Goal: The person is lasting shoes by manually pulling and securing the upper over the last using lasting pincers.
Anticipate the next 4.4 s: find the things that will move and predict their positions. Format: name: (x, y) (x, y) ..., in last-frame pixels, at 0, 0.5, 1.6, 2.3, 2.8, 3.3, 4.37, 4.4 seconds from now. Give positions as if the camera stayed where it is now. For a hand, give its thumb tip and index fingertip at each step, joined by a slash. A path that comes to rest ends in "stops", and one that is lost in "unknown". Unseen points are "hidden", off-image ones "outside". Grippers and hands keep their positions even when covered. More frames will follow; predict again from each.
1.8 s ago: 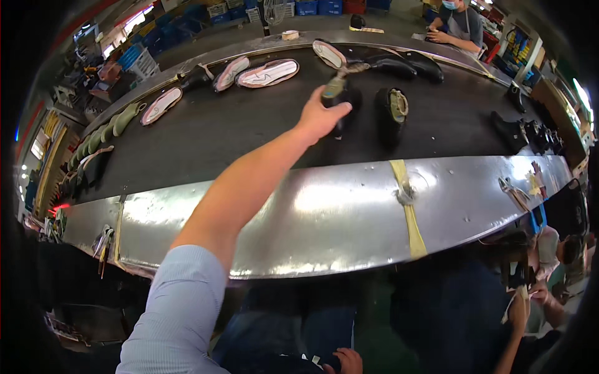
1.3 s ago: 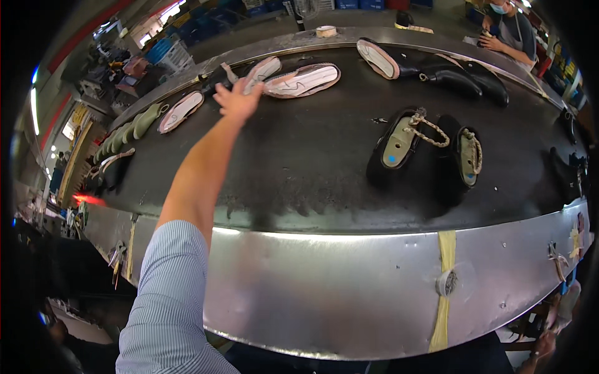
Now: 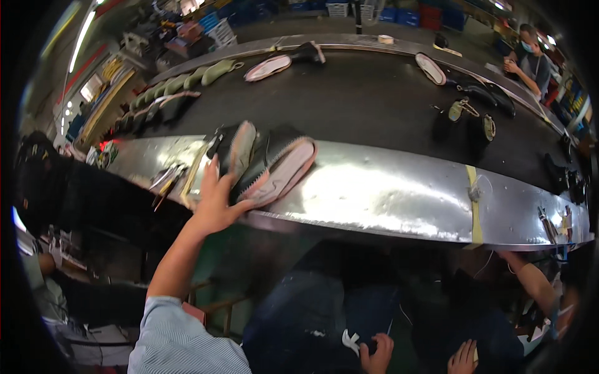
black ankle boot on a last: (278, 168) (285, 165) (307, 311) (312, 310) (343, 300) (351, 314) (367, 317) (367, 317)
black ankle boot on a last: (234, 151) (221, 167) stops
yellow-handled lasting pincers: (354, 344) (357, 348) (341, 312) (352, 311) (386, 292) (393, 345) (376, 338) (374, 338)
left hand: (250, 199)/(235, 174) (310, 145)/(298, 125) (311, 296)/(316, 273) (314, 296)/(321, 270) (318, 333)/(319, 291) (381, 290)/(383, 275) (353, 304)/(361, 297) (353, 305)/(361, 297)
right hand: (363, 345)/(375, 338) (352, 364)/(368, 356) (336, 338)/(337, 331) (337, 334)/(340, 326) (359, 309)/(363, 303) (382, 360)/(385, 350) (381, 358)/(388, 337) (381, 357)/(388, 337)

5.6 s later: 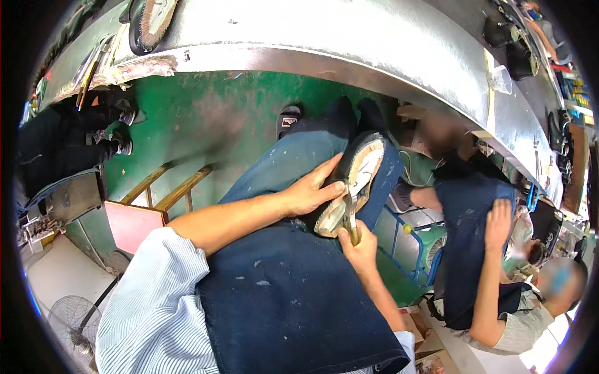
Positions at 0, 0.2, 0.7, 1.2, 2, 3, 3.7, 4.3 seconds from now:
yellow-handled lasting pincers: (350, 215) (363, 214) (371, 202) (395, 205) (362, 204) (408, 191) (353, 216) (358, 216)
left hand: (343, 184)/(345, 158) (353, 190)/(347, 149) (353, 195)/(358, 155) (349, 189)/(367, 163) (345, 200)/(339, 154) (326, 193)/(342, 162) (329, 217)/(321, 164) (335, 222)/(324, 163)
right hand: (342, 229)/(346, 223) (354, 239)/(351, 229) (367, 226)/(357, 220) (395, 223)/(385, 218) (363, 224)/(363, 216) (397, 195)/(383, 185) (367, 239)/(373, 214) (367, 239)/(375, 219)

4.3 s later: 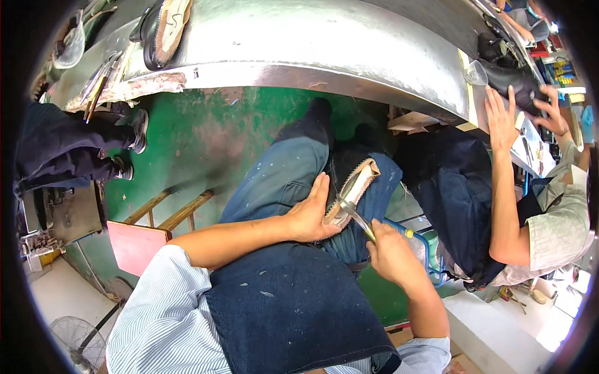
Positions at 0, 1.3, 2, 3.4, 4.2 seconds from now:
black ankle boot on a last: (349, 194) (343, 195) (344, 195) (346, 194) (351, 159)
yellow-handled lasting pincers: (359, 221) (364, 200) (387, 177) (353, 231) (335, 252)
left hand: (337, 230)/(322, 175) (333, 195)/(330, 171) (339, 204)/(354, 183) (322, 226)/(325, 179) (339, 198)/(348, 131)
right hand: (371, 242)/(376, 221) (374, 219)/(380, 200) (382, 205)/(381, 204) (353, 242)/(356, 237) (340, 241)/(373, 209)

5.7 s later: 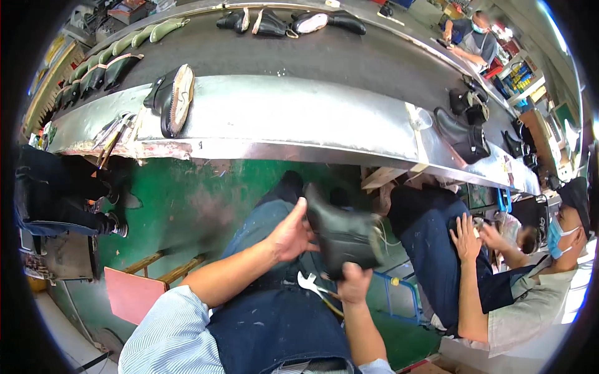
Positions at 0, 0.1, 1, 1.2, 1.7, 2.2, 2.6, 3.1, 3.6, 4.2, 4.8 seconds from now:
black ankle boot on a last: (344, 236) (315, 232) (311, 239) (316, 245) (297, 227) (287, 42) (285, 46) (310, 48) stops
black ankle boot on a last: (172, 99) (172, 99) (172, 99) (172, 99) (172, 99) (172, 99) (172, 99) (172, 99) (172, 99) (172, 99) (186, 139)
yellow-handled lasting pincers: (318, 291) (318, 291) (318, 291) (318, 291) (318, 291) (312, 285) (325, 277) (367, 237) (368, 222) (368, 301) (396, 254)
left hand: (304, 199)/(325, 203) (305, 205)/(326, 214) (314, 260)/(299, 225) (310, 265)/(301, 228) (288, 252)/(286, 222) (282, 49)/(276, 41) (269, 58)/(259, 49) (269, 169)/(274, 164) (221, 194)/(224, 192) (180, 182)/(161, 163) (165, 174)/(176, 149)
right hand: (348, 265)/(349, 234) (300, 265)/(335, 226) (321, 239)/(325, 238) (327, 240)/(330, 241) (357, 251)/(361, 241) (327, 293)/(336, 292) (335, 293)/(337, 290) (355, 252)/(361, 251) (370, 236)/(372, 231) (365, 308)/(372, 304) (375, 259)/(375, 260)

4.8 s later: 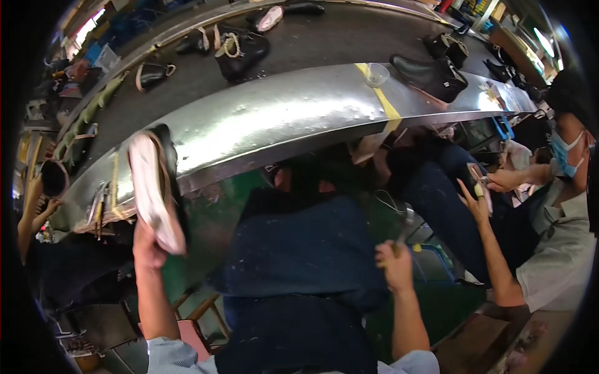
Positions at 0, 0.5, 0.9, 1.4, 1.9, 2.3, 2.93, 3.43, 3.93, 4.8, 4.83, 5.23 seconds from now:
black ankle boot on a last: (157, 189) (320, 270) (300, 267) (297, 276) (306, 277) (299, 267) (309, 264) (312, 260) (317, 240) (319, 249) (316, 250) (309, 248)
yellow-handled lasting pincers: (402, 234) (356, 243) (368, 272) (343, 301) (351, 294) (339, 269) (350, 266) (381, 246) (358, 224) (334, 215) (326, 220) (353, 251)
left hand: (150, 226)/(156, 199) (308, 285)/(311, 245) (305, 287)/(300, 262) (302, 297)/(300, 272) (306, 292)/(307, 264) (307, 284)/(300, 256) (302, 279)/(298, 246) (312, 271)/(303, 245) (295, 222)/(303, 211) (333, 232)/(334, 208) (328, 234)/(332, 210) (311, 223)/(312, 198)
right hand: (384, 244)/(384, 245) (343, 276)/(351, 254) (372, 296)/(371, 285) (356, 325)/(361, 322) (380, 311)/(379, 300) (355, 279)/(358, 270) (345, 277)/(349, 267) (369, 248)/(373, 237) (349, 240)/(342, 231) (342, 232)/(349, 212) (338, 232)/(340, 211) (348, 271)/(344, 262)

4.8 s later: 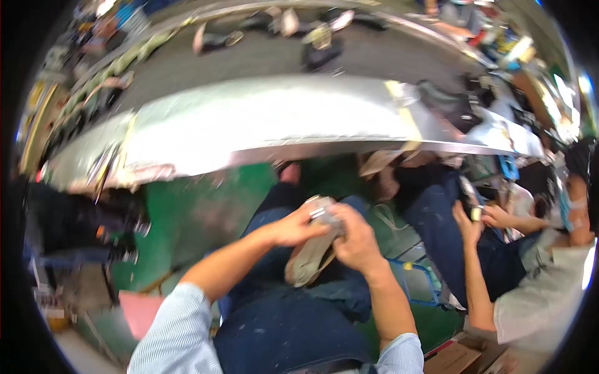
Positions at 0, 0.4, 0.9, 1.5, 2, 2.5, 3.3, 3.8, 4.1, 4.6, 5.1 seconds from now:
black ankle boot on a last: (314, 246) (307, 243) (298, 248) (292, 246) (300, 242) (322, 252) (310, 257) (320, 265) (329, 275) (310, 223) (328, 242)
yellow-handled lasting pincers: (328, 218) (351, 250) (327, 246) (315, 237) (323, 237) (344, 209) (337, 218) (343, 230) (356, 241) (368, 280) (364, 271)
left hand: (327, 232)/(331, 210) (311, 220)/(314, 196) (305, 223)/(306, 200) (286, 222)/(297, 196) (299, 232)/(298, 197) (320, 278)/(318, 235) (313, 296)/(311, 224) (318, 302)/(325, 240) (317, 305)/(330, 250) (311, 213)/(315, 202) (328, 241)/(322, 219)
right hand: (336, 231)/(341, 210) (343, 269)/(338, 261) (328, 267)/(320, 262) (319, 252)/(319, 240) (328, 256)/(326, 247) (346, 227)/(329, 231) (330, 240)/(325, 229) (331, 260)/(330, 239) (332, 268)/(338, 251) (359, 279)/(355, 269) (356, 285)/(353, 275)

